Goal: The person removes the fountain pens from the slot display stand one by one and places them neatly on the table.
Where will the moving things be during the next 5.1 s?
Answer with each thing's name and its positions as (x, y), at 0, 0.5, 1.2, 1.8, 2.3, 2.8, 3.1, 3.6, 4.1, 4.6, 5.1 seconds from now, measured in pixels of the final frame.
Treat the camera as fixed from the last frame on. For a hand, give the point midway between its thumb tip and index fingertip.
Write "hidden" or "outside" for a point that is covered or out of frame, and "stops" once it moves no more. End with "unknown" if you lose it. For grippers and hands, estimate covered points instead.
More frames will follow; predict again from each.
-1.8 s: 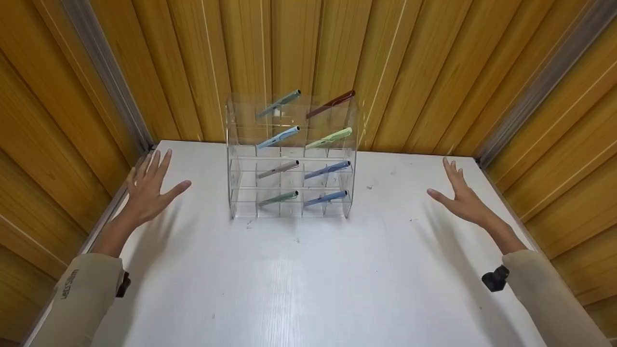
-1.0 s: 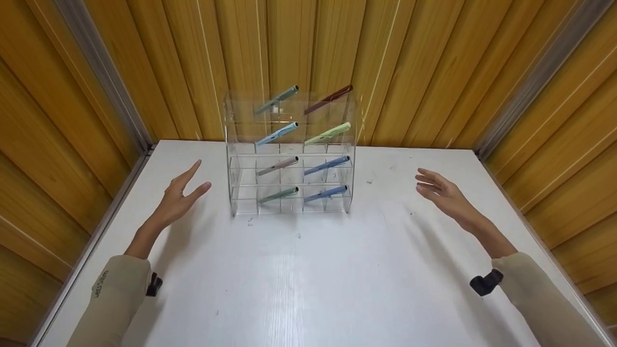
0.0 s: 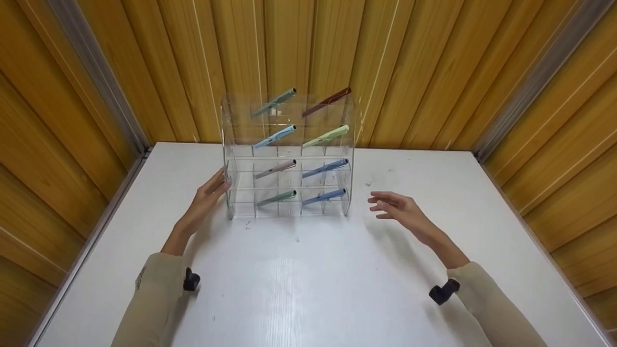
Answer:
blue fountain pen: (325, 197) (325, 197) (325, 197) (325, 197) (324, 196) (324, 197) (324, 197) (332, 192) (342, 186) (356, 187) (374, 191)
right hand: (378, 202) (359, 200) (340, 196) (336, 198) (335, 198) (333, 199) (336, 198) (343, 191) (353, 185) (366, 182) (383, 185)

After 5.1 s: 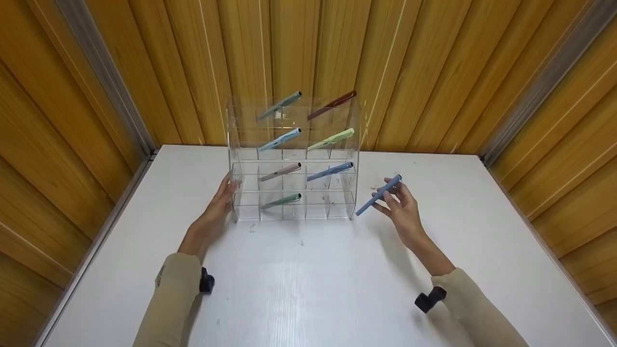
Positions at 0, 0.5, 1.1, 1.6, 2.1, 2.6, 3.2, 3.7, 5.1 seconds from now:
blue fountain pen: (379, 195) (388, 200) (397, 207) (390, 212) (385, 215) (378, 218) (374, 224) (370, 229) (370, 229)
left hand: (237, 180) (238, 180) (237, 180) (239, 181) (238, 180) (238, 179) (238, 180) (239, 181) (237, 168)
right hand: (388, 189) (398, 192) (403, 199) (396, 202) (391, 203) (382, 208) (379, 216) (374, 221) (368, 214)

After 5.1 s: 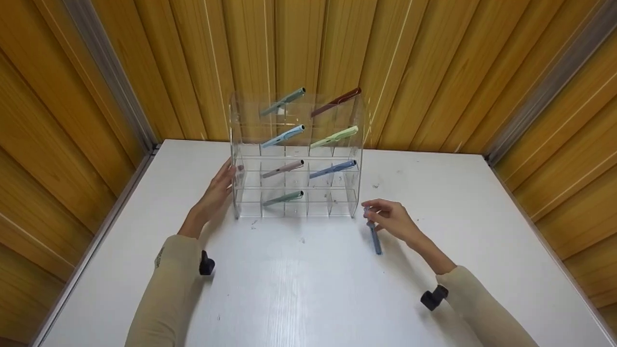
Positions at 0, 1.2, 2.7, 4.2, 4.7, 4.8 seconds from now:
sage green fountain pen: (283, 199) (283, 199) (285, 198) (317, 201) (324, 208) (325, 208)
right hand: (370, 213) (319, 204) (293, 199) (328, 194) (333, 195) (333, 196)

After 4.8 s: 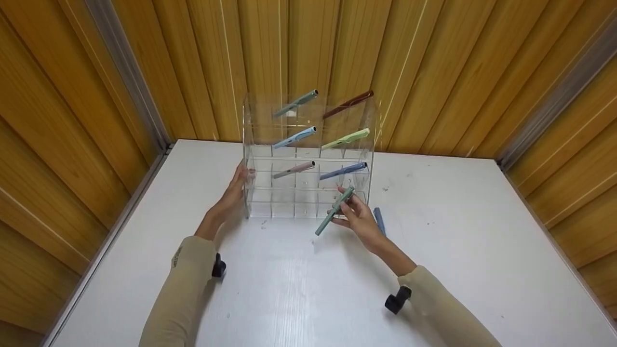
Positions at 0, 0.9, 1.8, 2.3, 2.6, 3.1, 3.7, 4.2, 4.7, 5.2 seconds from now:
sage green fountain pen: (335, 210) (373, 210) (399, 221) (398, 229) stops
right hand: (343, 198) (381, 200) (404, 209) (401, 218) (398, 222) (398, 221) (403, 217) (384, 202) (376, 184) (367, 173)

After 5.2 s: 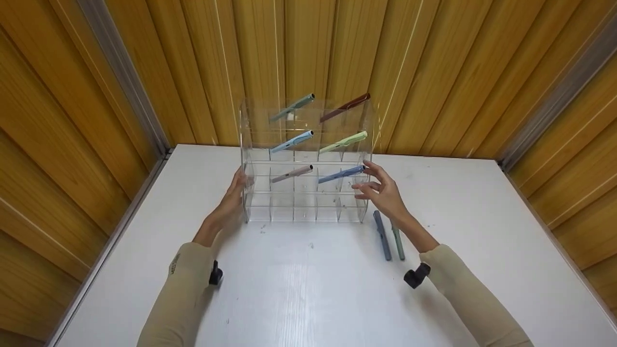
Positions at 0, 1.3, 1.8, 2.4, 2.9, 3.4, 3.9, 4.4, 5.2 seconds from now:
blue fountain pen: (342, 173) (346, 173) (361, 171) (378, 173) (393, 183) (411, 199) (414, 208) (415, 217) (411, 234)
right hand: (366, 176) (358, 172) (377, 167) (398, 167) (414, 175) (430, 186) (422, 194) (418, 203) (411, 221)

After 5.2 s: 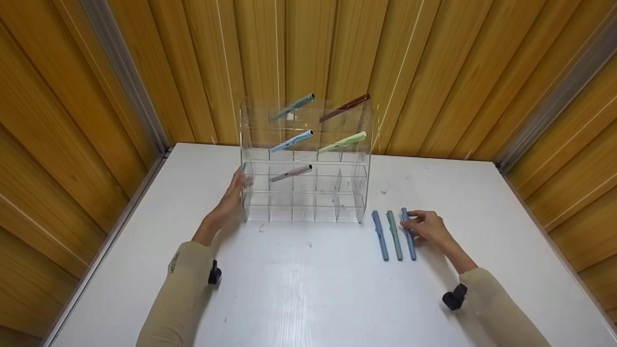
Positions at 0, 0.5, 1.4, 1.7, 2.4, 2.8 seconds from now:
right hand: (409, 222) (410, 224) (416, 219) (421, 207) (376, 193) (345, 182)

